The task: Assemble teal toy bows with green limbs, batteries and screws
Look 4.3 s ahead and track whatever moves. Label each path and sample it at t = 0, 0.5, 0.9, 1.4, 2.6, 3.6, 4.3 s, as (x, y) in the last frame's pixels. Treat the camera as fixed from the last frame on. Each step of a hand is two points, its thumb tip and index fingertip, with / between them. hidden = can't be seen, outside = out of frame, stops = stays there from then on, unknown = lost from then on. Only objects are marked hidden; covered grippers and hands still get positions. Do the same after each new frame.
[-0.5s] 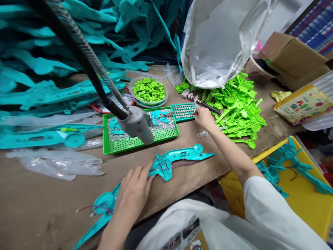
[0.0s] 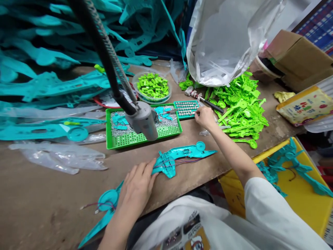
left hand: (157, 172)/(157, 160) (158, 172)/(157, 160) (157, 172)/(157, 160) (155, 174)/(155, 161) (155, 178)/(153, 164) (155, 179)/(155, 164) (147, 175)/(148, 161)
right hand: (197, 113)/(196, 114) (202, 113)/(199, 113) (198, 113)/(196, 112) (194, 125)/(191, 123) (196, 113)/(193, 113) (186, 151)/(182, 151) (200, 165)/(198, 163)

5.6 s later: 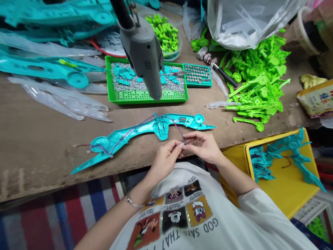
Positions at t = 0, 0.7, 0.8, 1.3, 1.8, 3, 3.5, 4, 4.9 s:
thin LED wire harness: (169, 120) (165, 121) (165, 122) (159, 124) (124, 137) (189, 127) (183, 141) (172, 139) (163, 138)
left hand: (184, 145)/(184, 150) (186, 143)/(187, 149) (186, 143)/(186, 150) (174, 152)/(174, 149) (100, 159)/(103, 153) (124, 139)/(121, 141) unknown
right hand: (182, 147)/(183, 137) (187, 147)/(185, 139) (187, 147)/(187, 138) (189, 141)/(189, 136) (124, 142)/(110, 139) (278, 105)/(269, 105) (253, 108)/(246, 111) (254, 111)/(276, 107) (172, 138)/(165, 136)

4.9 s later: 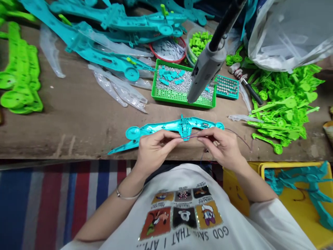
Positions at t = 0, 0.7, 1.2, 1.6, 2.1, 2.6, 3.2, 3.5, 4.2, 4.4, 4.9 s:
thin LED wire harness: (190, 138) (189, 133) (200, 128) (201, 129) (206, 135) (206, 136) (204, 136) (198, 131) (189, 130) stops
left hand: (181, 139)/(179, 138) (181, 134)/(179, 135) (172, 139)/(170, 140) (176, 140)/(174, 135) (181, 129)/(182, 130) (182, 126)/(183, 127) (179, 132)/(176, 130) (181, 131)/(178, 133) (174, 129)/(176, 128) (170, 130)/(173, 129) (170, 132)/(172, 131)
right hand: (201, 139)/(196, 136) (196, 134)/(191, 133) (205, 123)/(205, 128) (199, 124)/(196, 126) (203, 126)/(199, 127) (204, 125)/(200, 126) (198, 126)/(195, 128) (198, 127)/(194, 129) (189, 129)/(186, 129) (194, 134)/(187, 126) (192, 128)/(187, 127)

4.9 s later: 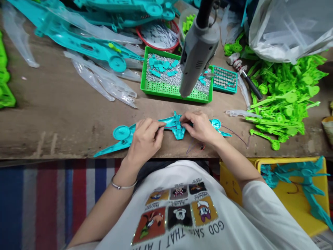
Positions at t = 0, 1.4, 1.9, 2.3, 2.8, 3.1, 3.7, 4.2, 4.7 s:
teal toy bow half: (177, 126) (177, 126) (177, 126) (187, 122) (190, 125) (180, 122) (191, 123) stops
thin LED wire harness: (181, 126) (179, 125) (182, 123) (185, 118) (183, 122) (154, 121) (149, 119) (148, 120) (153, 121)
right hand: (186, 124)/(181, 123) (191, 145)/(192, 146) (187, 150)/(191, 150) (198, 121)/(200, 122) (206, 129)/(207, 131) (157, 124)/(156, 119) (145, 117)/(150, 110) (147, 115)/(149, 112) (161, 121)/(156, 121)

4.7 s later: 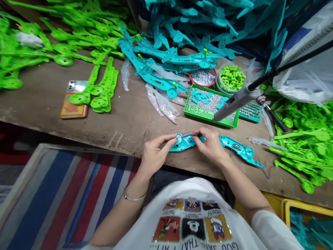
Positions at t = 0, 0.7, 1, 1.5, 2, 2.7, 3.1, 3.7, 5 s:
thin LED wire harness: (189, 135) (189, 135) (184, 128) (183, 127) (186, 136) (184, 137) (175, 131) (177, 132) (182, 133)
left hand: (176, 141)/(176, 137) (175, 138)/(176, 133) (174, 137)/(175, 134) (172, 137)/(174, 131) (170, 136)/(172, 132) (172, 140)/(174, 132) (173, 140)/(174, 132) (162, 132)/(165, 129) (82, 65)/(67, 56)
right hand: (195, 137)/(191, 136) (193, 133)/(195, 131) (188, 122)/(191, 122) (186, 123)/(191, 122) (190, 139)/(188, 138) (185, 139)/(189, 132) (174, 135)/(172, 137) (176, 135)/(178, 136) (182, 140)/(180, 140)

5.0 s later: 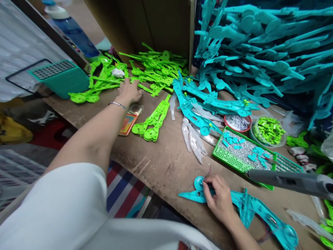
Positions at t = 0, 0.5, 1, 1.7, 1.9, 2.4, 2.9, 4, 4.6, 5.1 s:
thin LED wire harness: (207, 176) (206, 176) (205, 176) (206, 174) (207, 175) (211, 180) (222, 179) (218, 180) (215, 182) (199, 176)
green bow limb with round end: hidden hidden hidden (118, 108) (151, 154) (161, 170) (190, 176) (192, 175) (193, 182) (191, 179)
left hand: (142, 93)/(136, 86) (138, 86)/(131, 82) (120, 70)/(119, 72) (102, 116)/(101, 113) (121, 146)/(124, 141) (170, 182)/(179, 170) (192, 185)/(205, 184) (196, 209)/(208, 204) (198, 216)/(208, 199) (187, 193)/(185, 182)
right hand: (206, 184)/(204, 185) (205, 185)/(204, 185) (205, 184)/(203, 184) (205, 182)/(204, 182) (206, 183)/(205, 183) (210, 186)/(209, 187) (219, 184)/(218, 185) (216, 183)/(216, 185) (214, 189)/(213, 191) (196, 183)/(197, 186)

